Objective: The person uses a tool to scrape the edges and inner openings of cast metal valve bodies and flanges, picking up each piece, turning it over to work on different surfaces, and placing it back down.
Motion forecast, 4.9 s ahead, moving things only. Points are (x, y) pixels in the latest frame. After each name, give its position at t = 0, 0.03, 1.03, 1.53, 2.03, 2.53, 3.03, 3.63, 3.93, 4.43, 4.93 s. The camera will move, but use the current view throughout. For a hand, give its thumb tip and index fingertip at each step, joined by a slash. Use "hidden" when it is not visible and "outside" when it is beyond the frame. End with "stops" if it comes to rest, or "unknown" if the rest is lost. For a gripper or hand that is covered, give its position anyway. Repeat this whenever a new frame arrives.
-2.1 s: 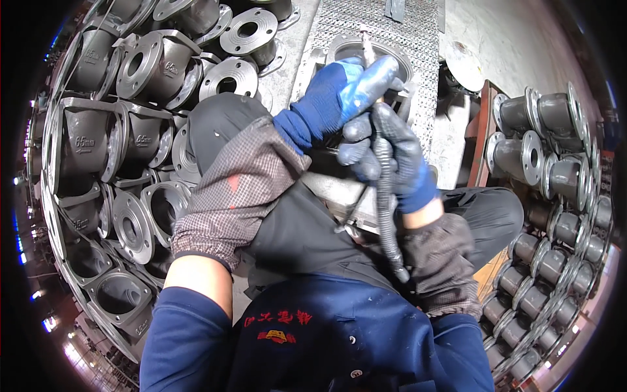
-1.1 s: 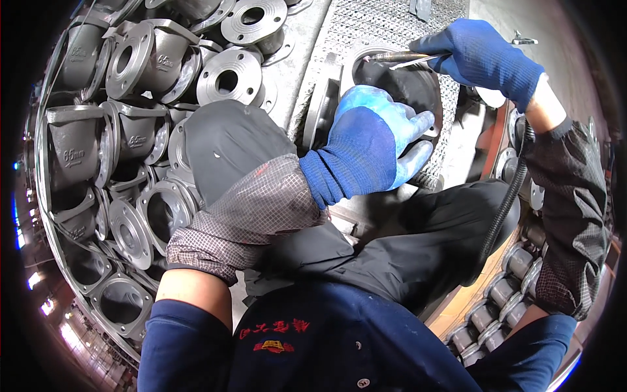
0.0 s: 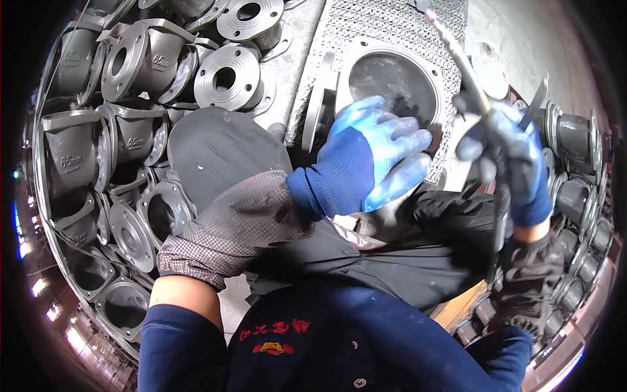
gray cast metal valve body: (384, 106) (384, 105) (379, 89) (379, 89) (379, 89) (379, 89) (384, 95) (369, 112) (371, 113) stops
pencil grinder with black ribbed hose: (472, 86) (467, 96) (444, 175) stops
flat metal scraper with black taped end: (524, 120) (521, 129) (483, 139) (492, 111) (486, 108) (481, 104) (456, 85) (446, 90) (453, 70) (457, 74) (445, 65)
left hand: (416, 165)/(426, 138) (419, 165)/(425, 142) (427, 114)/(430, 103) (422, 118)/(434, 106) (417, 126)/(430, 109) (414, 127)/(427, 110) (327, 66)/(328, 68) (318, 88)/(336, 64) (316, 85)/(333, 66) stops
right hand: (500, 111)/(466, 107) (491, 128)/(458, 121) (477, 147)/(476, 135) (491, 112)/(485, 109) (487, 109)/(485, 105) (479, 96)/(474, 87) (452, 87)/(458, 78) (434, 86)/(415, 79) (408, 76)/(394, 67) (404, 78)/(398, 73) (398, 83)/(389, 82)

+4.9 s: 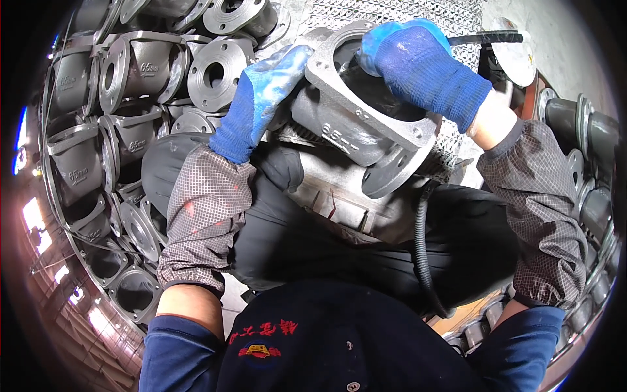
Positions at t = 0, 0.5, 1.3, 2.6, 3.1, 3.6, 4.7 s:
flat metal scraper with black taped end: (449, 41) (448, 47) (460, 63) (447, 58) (451, 58) (465, 46) (455, 63)
right hand: (391, 66)/(380, 66) (372, 63)/(375, 56) (389, 76)/(379, 71) (386, 68)/(376, 62) (379, 69)/(368, 61) (383, 57)/(373, 51) (378, 68)/(372, 56)

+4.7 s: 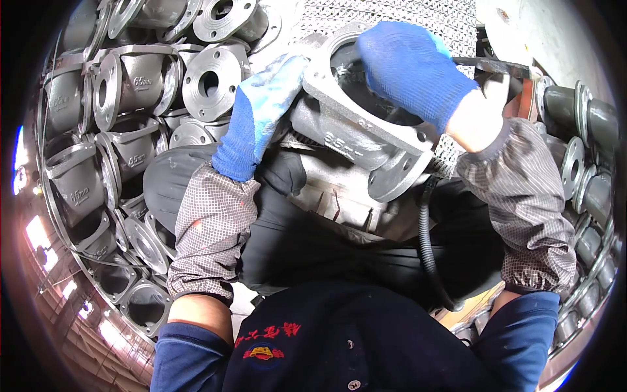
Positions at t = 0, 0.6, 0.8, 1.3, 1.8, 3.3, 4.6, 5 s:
gray cast metal valve body: (361, 112) (363, 111) (361, 111) (363, 113) (364, 111) (342, 105) (350, 115) (349, 126)
flat metal scraper with black taped end: (455, 61) (470, 50) (464, 51) (443, 56) (463, 48) hidden (301, 60) (288, 63)
left hand: (295, 93)/(306, 68) (295, 92)/(306, 65) (294, 89)/(307, 66) (296, 93)/(307, 67) (292, 99)/(303, 69) (273, 40)/(270, 42) (283, 61)/(305, 55) (285, 90)/(295, 89)
right hand: (377, 69)/(370, 56) (400, 61)/(387, 57) (395, 59)/(384, 56) (377, 73)/(366, 63) (441, 50)/(433, 42) (422, 79)/(418, 60) outside (265, 17)/(259, 13)

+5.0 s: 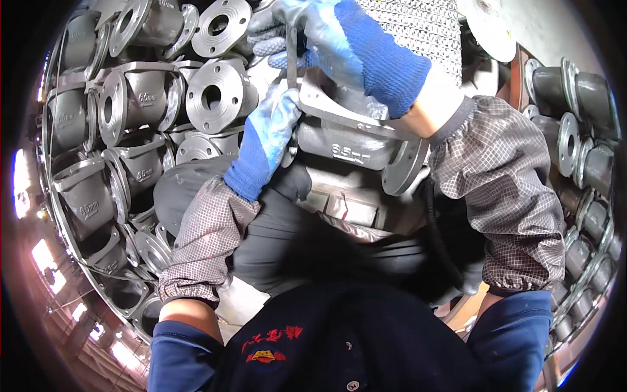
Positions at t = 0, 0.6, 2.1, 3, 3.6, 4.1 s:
gray cast metal valve body: (353, 129) (355, 122) (366, 125) stops
flat metal scraper with black taped end: (292, 73) (255, 101) (259, 95) (258, 94) (262, 89) (262, 91)
left hand: (290, 100)/(299, 99) (281, 119)/(285, 97) (292, 119)/(295, 100) (296, 114)/(298, 107) (299, 107)/(305, 100) (301, 112)/(301, 106)
right hand: (269, 32)/(262, 28) (358, 10)/(359, 28) (369, 106)/(360, 107) (371, 114)/(361, 116) (367, 116)/(356, 118) (368, 124)/(351, 122)

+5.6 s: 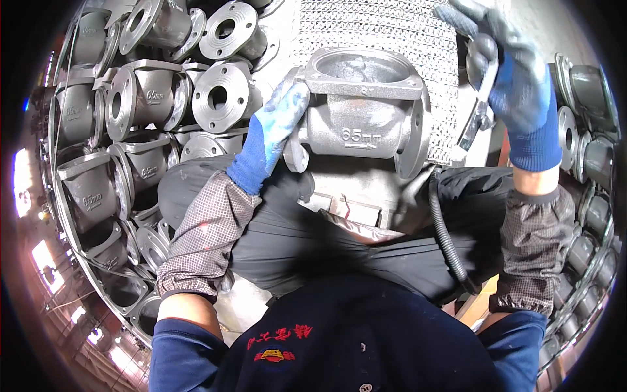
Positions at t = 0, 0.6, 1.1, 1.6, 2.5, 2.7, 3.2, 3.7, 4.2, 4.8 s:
gray cast metal valve body: (360, 110) (368, 94) (385, 115) (363, 103) (356, 88) (361, 86) (363, 87) (353, 94) (357, 91) (360, 132)
flat metal scraper with black taped end: (486, 86) (428, 145) (431, 171) (426, 129) (435, 72) (435, 65) (439, 83) (433, 74) (438, 69) (436, 117)
left hand: (298, 111)/(304, 89) (327, 80)/(299, 48) (342, 141)/(328, 72) (320, 95)/(288, 53) (282, 45)/(304, 47) (285, 54)/(300, 48) (288, 53)/(302, 43) (273, 35)/(296, 31) (269, 57)/(290, 49) (309, 102)/(298, 57)
right hand: (513, 39)/(476, 13) (433, 101)/(417, 106) (428, 144)/(421, 124) (429, 95)/(409, 97) (434, 71)/(419, 68) (433, 72)/(425, 66) (433, 66)/(421, 58) (423, 58)/(408, 53) (428, 81)/(420, 65) (420, 99)/(410, 90)

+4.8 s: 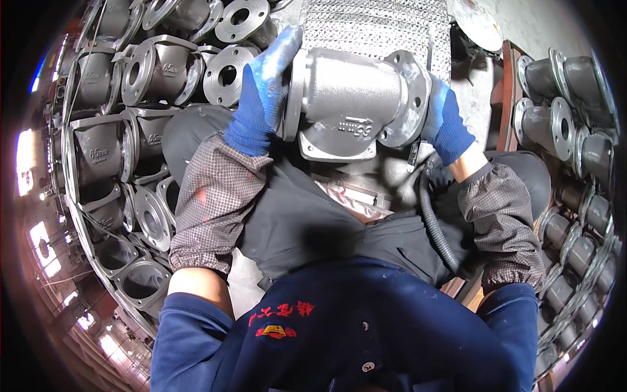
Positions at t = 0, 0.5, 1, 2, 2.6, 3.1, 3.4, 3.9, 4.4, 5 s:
gray cast metal valve body: (353, 100) (336, 82) (327, 81) (356, 71) (356, 71) (357, 70) (365, 75) (359, 84) (363, 75) (385, 85)
flat metal scraper with black taped end: (426, 93) (408, 72) (386, 53) (409, 90) (411, 79) (423, 77) (428, 117) (417, 136) (421, 125) (482, 84)
left hand: (307, 68)/(299, 29) (279, 37)/(280, 16) (256, 34)/(273, 29) (298, 6)/(313, 6) (295, 6)/(312, 7) (295, 16)/(307, 14) (305, 27)/(311, 32) (315, 43)/(321, 16) (326, 9)/(325, 9) (424, 92)/(428, 47)
right hand: (410, 75)/(402, 69) (397, 42)/(387, 42) (379, 61)/(391, 50) (422, 95)/(416, 93) (419, 90)/(417, 94) (446, 65)/(429, 65) (434, 56)/(422, 55) (427, 66)/(409, 62) (429, 56)/(411, 52) (479, 51)/(460, 56)

